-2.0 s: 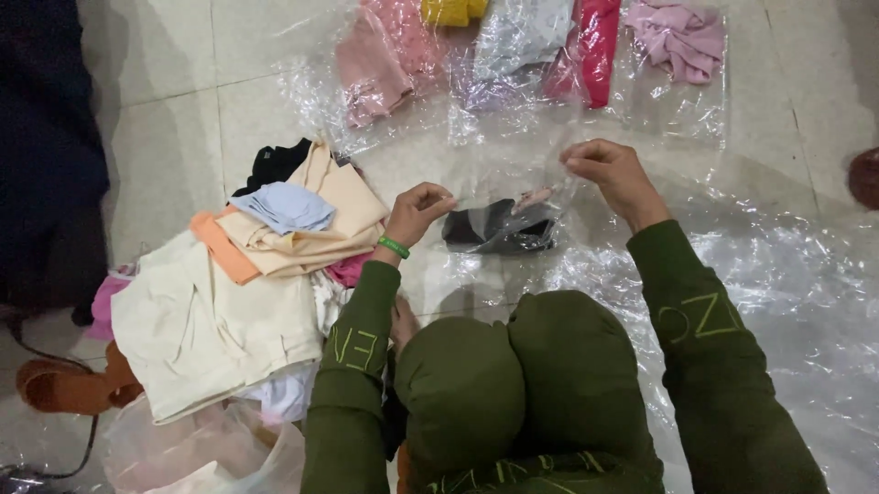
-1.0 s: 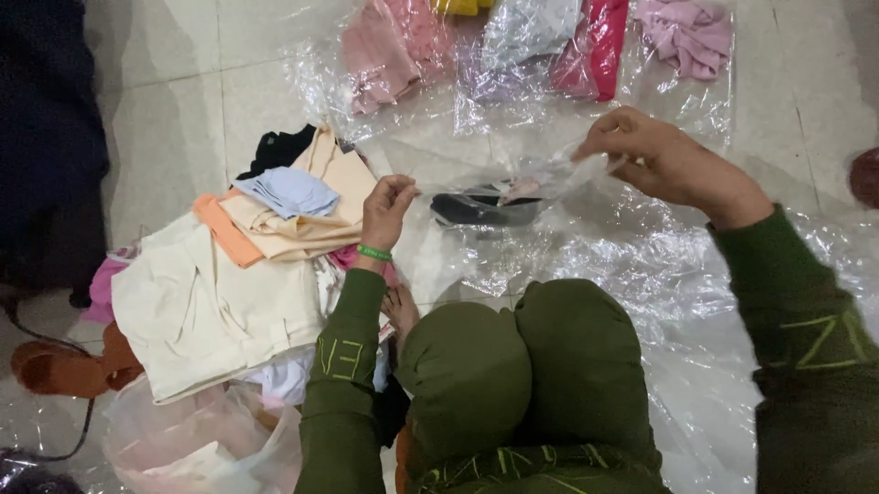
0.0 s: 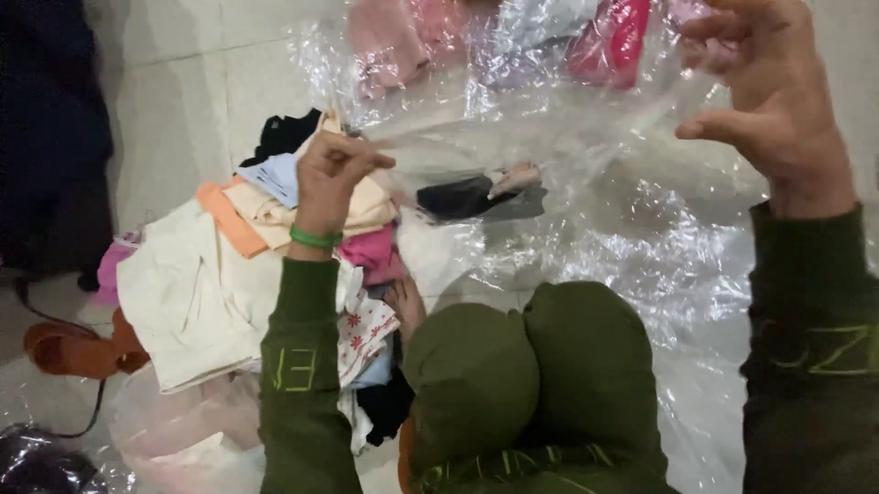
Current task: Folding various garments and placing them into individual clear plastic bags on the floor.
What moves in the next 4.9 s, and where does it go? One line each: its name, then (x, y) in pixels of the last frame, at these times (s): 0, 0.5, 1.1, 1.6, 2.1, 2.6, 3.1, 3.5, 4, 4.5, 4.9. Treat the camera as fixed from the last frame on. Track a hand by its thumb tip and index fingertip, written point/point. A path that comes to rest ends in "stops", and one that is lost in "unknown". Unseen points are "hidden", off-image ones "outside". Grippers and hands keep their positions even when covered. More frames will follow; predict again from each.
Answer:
clear bag with black paw-print garment: (479, 195) (458, 205) (481, 183) (486, 212) (480, 199) (491, 220) (488, 221) (485, 223) (556, 162) (648, 83) (648, 83)
left hand: (374, 162)/(359, 159) (399, 185)/(395, 163) (422, 212)/(430, 219) (439, 243)/(420, 219) (475, 231)/(481, 191) (477, 239)/(458, 190) (463, 219)/(425, 186) (440, 231)/(421, 228) (455, 259)/(455, 244) (463, 266)/(463, 258) (305, 193)/(281, 178)
right hand: (659, 146)/(698, 43) (552, 174)/(552, 163) (573, 192)/(563, 205) (565, 236)/(559, 240) (497, 210)/(493, 191) (515, 218)/(535, 186) (541, 198)/(570, 174) (531, 207)/(541, 211) (741, 46)/(742, 60) (558, 244)/(558, 224) (531, 239)/(528, 226)

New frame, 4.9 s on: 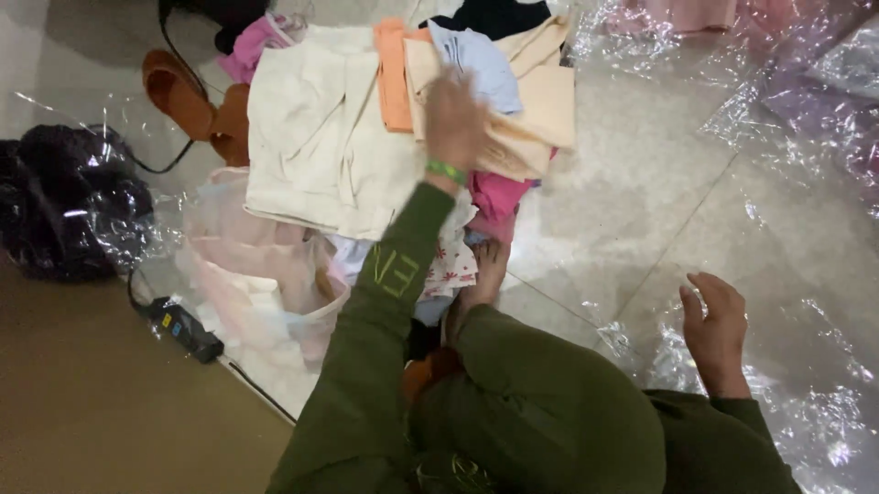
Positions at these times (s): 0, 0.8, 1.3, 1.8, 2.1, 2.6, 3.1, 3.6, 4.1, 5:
light blue folded garment: (481, 66) (496, 15) (599, 231) (610, 226) (611, 156) (623, 164) stops
clear plastic bag: hidden hidden (714, 310) (698, 285) (706, 276) (723, 264) (698, 259) (731, 204) (828, 153) (796, 241)
left hand: (487, 106)/(476, 76) (481, 52)/(479, 32) (563, 212)/(562, 214) (563, 202)/(564, 206) (547, 175)/(552, 198) (603, 206)/(599, 204) (541, 110)/(544, 109) (606, 87)/(611, 93) (679, 36)/(713, 16) (650, 157)/(636, 160)
right hand: (684, 294)/(691, 279) (745, 320)/(759, 329) (735, 297)/(760, 289) (738, 255)/(748, 257) (748, 267)/(800, 240) (845, 275)/(871, 253) (846, 364)/(845, 361) (823, 263)/outside outside outside

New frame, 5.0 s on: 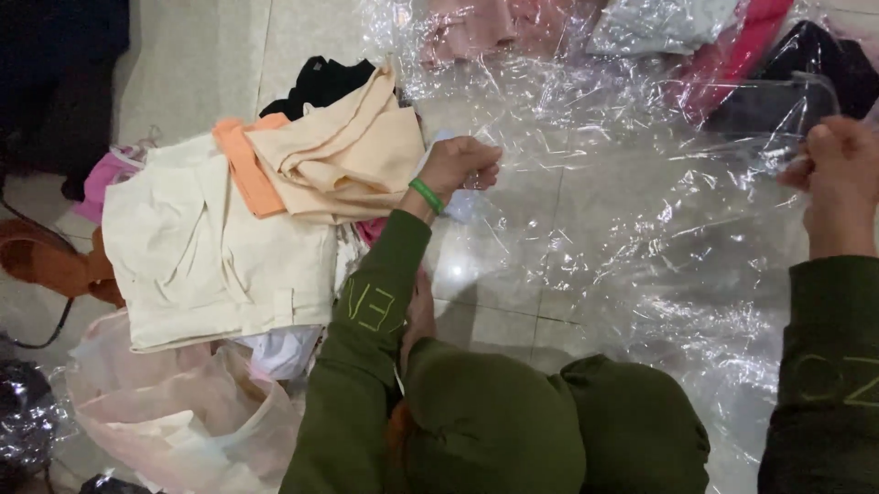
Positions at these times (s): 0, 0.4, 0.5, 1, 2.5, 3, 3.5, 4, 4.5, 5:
light blue folded garment: (460, 199) (460, 199) (460, 199) (460, 199) (460, 199) (462, 155) (439, 125) (593, 169) (649, 185) (604, 266)
clear plastic bag: (639, 185) (628, 219) (634, 221) (590, 217) (635, 182) (681, 176) (673, 181) (641, 182) (600, 189) (616, 232)
left hand: (496, 153)/(488, 159) (559, 191)/(531, 192) (555, 203)/(534, 199) (515, 185)/(513, 188) (530, 211)/(509, 213) (493, 200)/(458, 154) (439, 152)/(419, 116) (540, 197)/(572, 167) (437, 170)/(441, 151) (562, 200)/(562, 196)
right hand: (824, 134)/(828, 120) (533, 212)/(564, 176) (565, 192)/(563, 197) (603, 221)/(601, 222) (558, 212)/(553, 208) (620, 189)/(615, 187) (604, 201)/(608, 188) (570, 225)/(565, 206) (678, 165)/(658, 138) (772, 145)/(751, 94)

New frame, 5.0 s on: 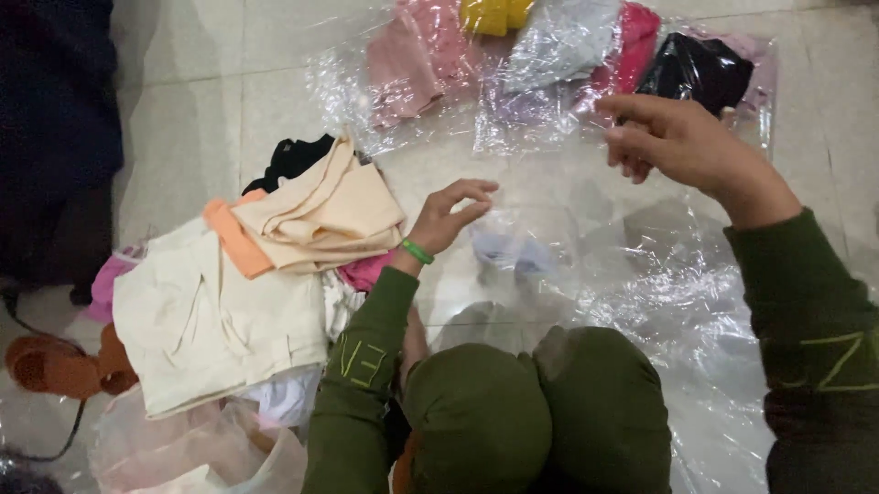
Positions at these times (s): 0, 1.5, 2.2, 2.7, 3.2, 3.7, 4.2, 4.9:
light blue folded garment: (512, 251) (525, 250) (532, 131) (535, 227) (523, 220) (523, 218) (522, 221) (526, 234)
clear plastic bag: (529, 226) (516, 254) (521, 146) (515, 254) (506, 242) (500, 227) (511, 227) (503, 234)
left hand: (486, 210)/(485, 207) (383, 193)/(388, 192) (373, 138)/(379, 138) (438, 288)/(434, 292) (438, 277)/(422, 265) (498, 258)/(497, 229) (502, 265)/(485, 224) (470, 260)/(445, 232)
right hand: (614, 134)/(595, 101) (688, 180)/(671, 189) (700, 115)/(683, 130) (605, 279)/(598, 291) (584, 266)/(584, 282) (576, 250)/(593, 240) (525, 238)/(529, 210) (555, 237)/(569, 216)

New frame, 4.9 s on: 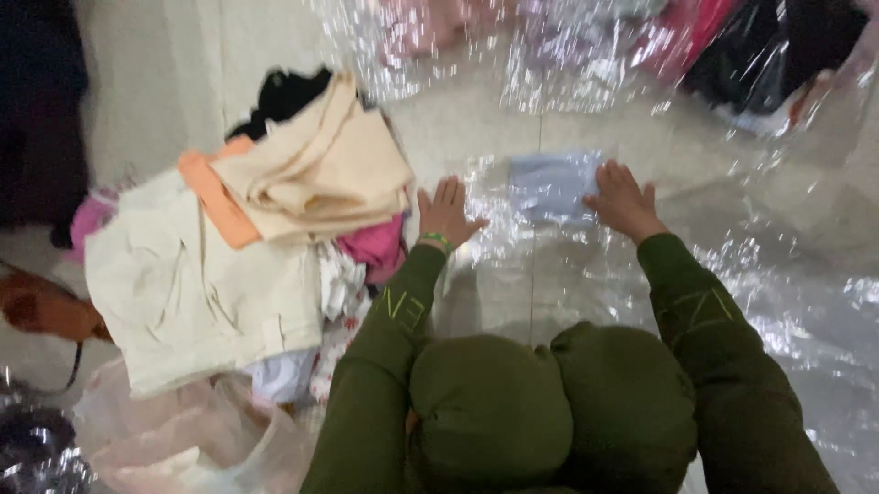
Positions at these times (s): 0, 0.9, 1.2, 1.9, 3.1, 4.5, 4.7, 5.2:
light blue folded garment: (555, 188) (639, 56) (671, 5) (715, 2) stops
clear plastic bag: (529, 192) (645, 57) (679, 16) (759, 19) stops
pale peach garment: (319, 165) (319, 165) (319, 165) (326, 128) (527, 179) (500, 204) (507, 192) (509, 223)
left hand: (488, 214)/(460, 180) (478, 236)/(477, 218) (462, 245)/(463, 225) (307, 155)/(287, 132) (474, 221)/(473, 213) (478, 232)/(482, 219) (478, 167)/(473, 167) (476, 226)/(457, 182)

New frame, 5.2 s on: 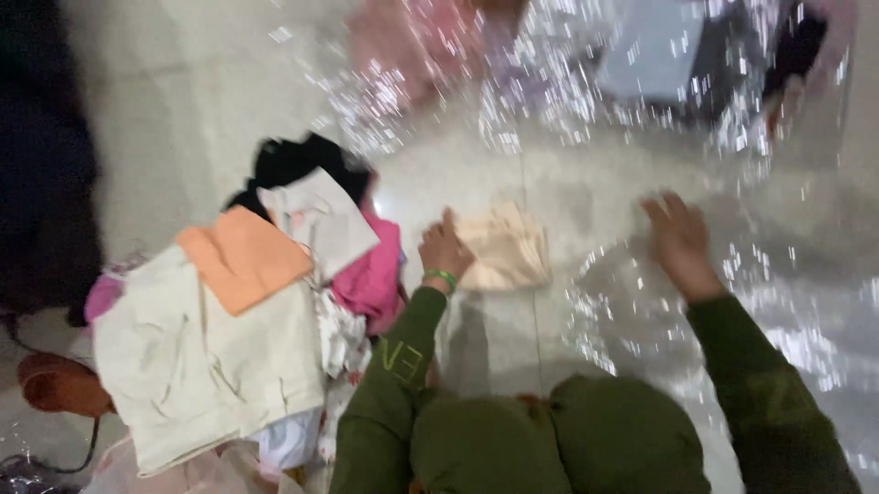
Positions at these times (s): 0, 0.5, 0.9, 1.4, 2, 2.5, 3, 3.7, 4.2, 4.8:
pale peach garment: (500, 250) (512, 247) (477, 236) (439, 224) (584, 248) (646, 210) (517, 229) (570, 248) (725, 214) (685, 251)
clear plastic bag: (659, 295) (684, 259) (668, 248) (497, 276) (478, 227) (463, 204) (458, 276) (446, 288) (432, 274) (465, 251)
left hand: (468, 255)/(446, 214) (485, 261)/(465, 237) (455, 264)/(459, 259) (442, 252)/(436, 246) (513, 243)/(493, 210) (472, 227)/(473, 205) (457, 203)/(459, 191) (377, 222)/(374, 200) (332, 209)/(340, 198) (336, 164)/(349, 156)
right hand: (649, 239)/(641, 197) (707, 228)/(708, 221) (715, 226)/(716, 229) (489, 280)/(460, 237) (595, 238)/(605, 228) (669, 212)/(663, 193) (535, 211)/(535, 187) (602, 259)/(556, 240) (744, 205)/(737, 163) (770, 264)/(690, 231)

